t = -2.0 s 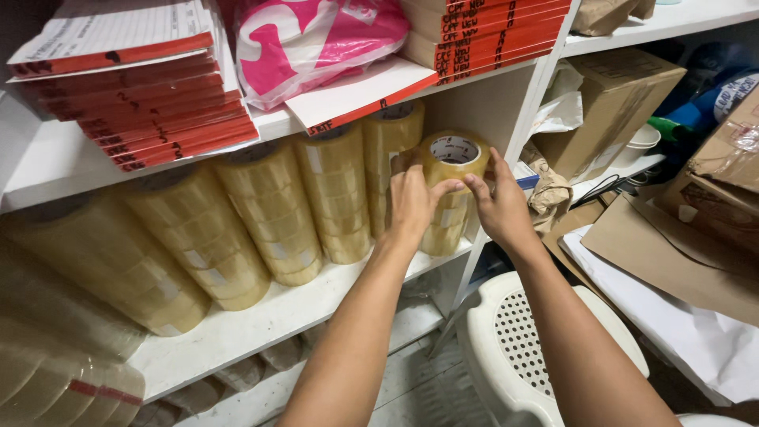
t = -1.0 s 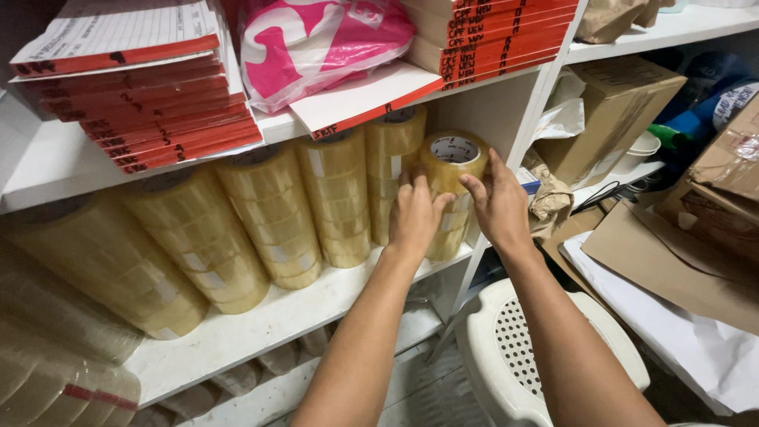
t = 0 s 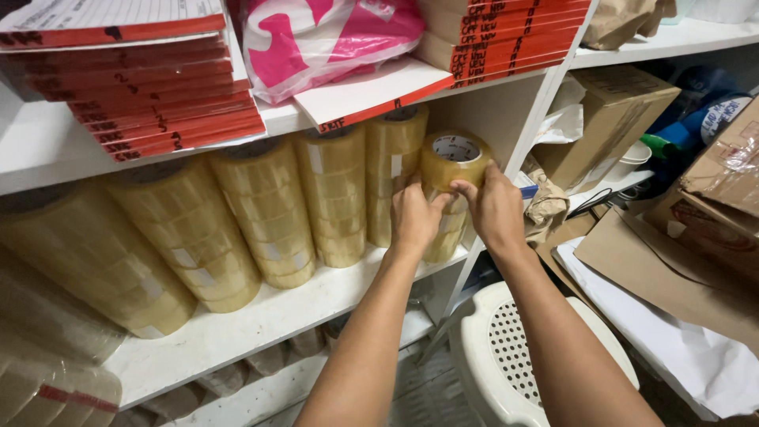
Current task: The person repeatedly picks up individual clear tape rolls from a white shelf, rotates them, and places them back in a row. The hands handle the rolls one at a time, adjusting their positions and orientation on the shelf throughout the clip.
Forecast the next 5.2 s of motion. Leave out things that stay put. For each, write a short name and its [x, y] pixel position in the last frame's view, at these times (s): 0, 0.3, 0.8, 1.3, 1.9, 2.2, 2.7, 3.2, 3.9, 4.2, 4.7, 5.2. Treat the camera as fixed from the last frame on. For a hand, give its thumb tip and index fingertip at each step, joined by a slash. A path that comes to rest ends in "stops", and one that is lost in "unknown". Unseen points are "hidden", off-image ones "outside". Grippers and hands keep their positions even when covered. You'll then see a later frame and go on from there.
clear yellowish tape roll: [45, 216] [45, 216] [45, 216] [45, 216] [45, 216] [45, 216] [45, 216] [45, 216] [45, 216] [46, 226] [82, 241] [116, 254]
left hand: [449, 187]/[425, 180] [450, 195]/[428, 192] [450, 192]/[427, 194] [449, 192]/[425, 192] [446, 192]/[428, 192] [446, 219]/[425, 193] [378, 235]/[377, 218] [185, 221]/[178, 197] [13, 241]/[37, 212] [57, 255]/[41, 211] [107, 282]/[106, 253] [125, 292]/[85, 286]
right hand: [450, 180]/[481, 172] [449, 190]/[478, 176] [451, 192]/[484, 173] [451, 208]/[487, 181] [445, 208]/[482, 185] [439, 217]/[482, 184] [439, 207]/[476, 179] [255, 226]/[264, 185] [100, 274]/[118, 221] [89, 280]/[117, 216] [93, 302]/[91, 212] [113, 300]/[135, 233]

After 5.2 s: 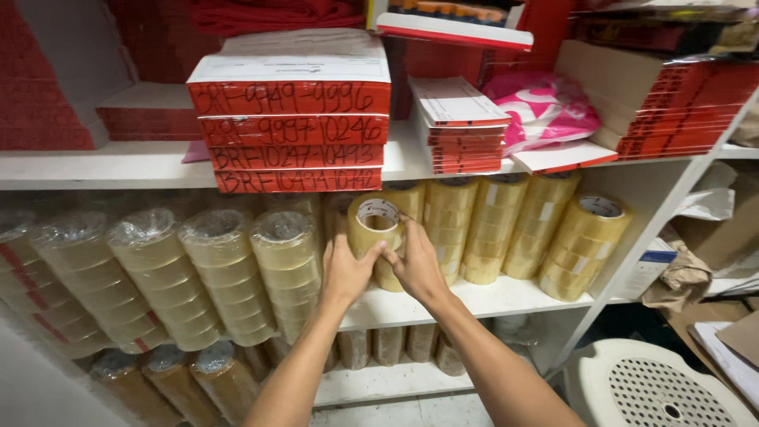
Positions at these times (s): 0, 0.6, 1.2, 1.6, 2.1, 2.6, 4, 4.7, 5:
clear yellowish tape roll: [375, 225] [461, 243] [566, 235] [602, 220] [615, 213] [613, 200] [608, 194] stops
left hand: [382, 245]/[353, 240] [472, 259]/[429, 229] [584, 251]/[532, 220] [607, 237]/[560, 207] [625, 229]/[583, 204] [619, 215]/[581, 212] [591, 213]/[566, 200] [596, 213]/[574, 223] [582, 236]/[572, 225]
right hand: [381, 246]/[397, 214] [461, 267]/[484, 230] [562, 256]/[592, 223] [597, 247]/[631, 216] [609, 236]/[661, 204] [612, 224]/[649, 200] [601, 221]/[632, 209] [597, 220]/[630, 210] [584, 234]/[634, 212]

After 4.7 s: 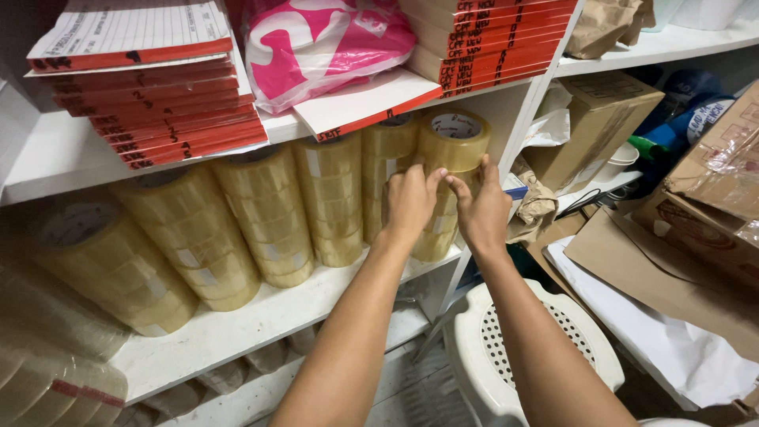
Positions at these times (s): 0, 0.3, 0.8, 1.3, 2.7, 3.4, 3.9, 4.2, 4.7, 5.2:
clear yellowish tape roll: [85, 236] [85, 236] [85, 236] [85, 236] [85, 236] [85, 236] [85, 236] [85, 236] [92, 245] [73, 260]
left hand: [445, 168]/[425, 182] [436, 196]/[425, 183] [432, 208]/[423, 194] [423, 205]/[419, 197] [377, 224]/[376, 206] [165, 252]/[170, 236] [82, 285]/[116, 305] [101, 286]/[111, 285] [107, 286]/[107, 283] [80, 296]/[103, 306]
right hand: [447, 176]/[481, 156] [436, 196]/[484, 158] [424, 192]/[484, 159] [428, 193]/[482, 165] [413, 231]/[448, 184] [226, 276]/[247, 228] [83, 292]/[122, 262] [97, 280]/[131, 278] [125, 275]/[148, 282] [68, 276]/[117, 260]

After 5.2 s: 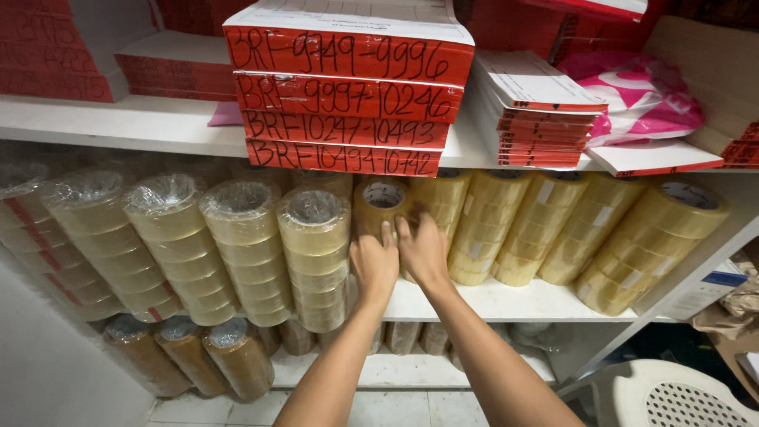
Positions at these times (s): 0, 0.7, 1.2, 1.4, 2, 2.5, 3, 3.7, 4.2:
clear yellowish tape roll: [383, 205] [388, 211] [402, 224] [418, 232] [510, 265] [559, 296] [563, 304] [566, 300] [567, 299]
left hand: [383, 228]/[380, 240] [384, 242]/[373, 241] [401, 251]/[372, 230] [417, 258]/[384, 224] [501, 292]/[469, 251] [545, 324]/[522, 281] [547, 329]/[530, 291] [553, 322]/[538, 282] [555, 320]/[534, 289]
right hand: [396, 212]/[406, 213] [381, 232]/[414, 213] [399, 249]/[436, 215] [417, 258]/[448, 217] [504, 291]/[539, 254] [555, 318]/[591, 291] [555, 321]/[591, 307] [567, 321]/[595, 310] [570, 322]/[597, 308]

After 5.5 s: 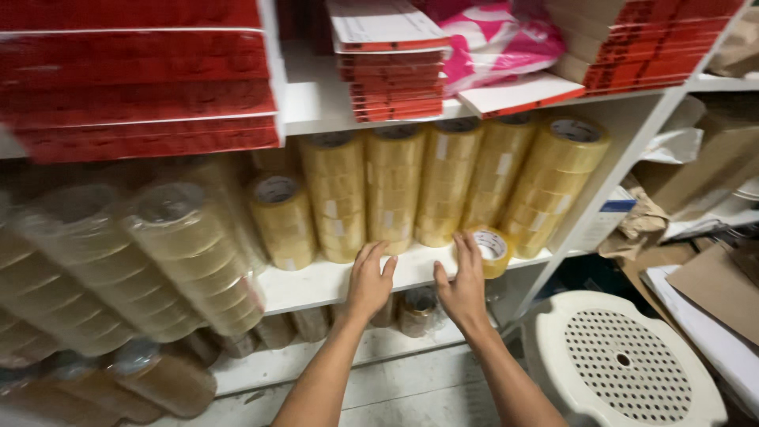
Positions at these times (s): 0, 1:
left hand: [395, 257]/[389, 242] [294, 235]/[265, 222]
right hand: [437, 265]/[454, 233] [296, 231]/[305, 221]

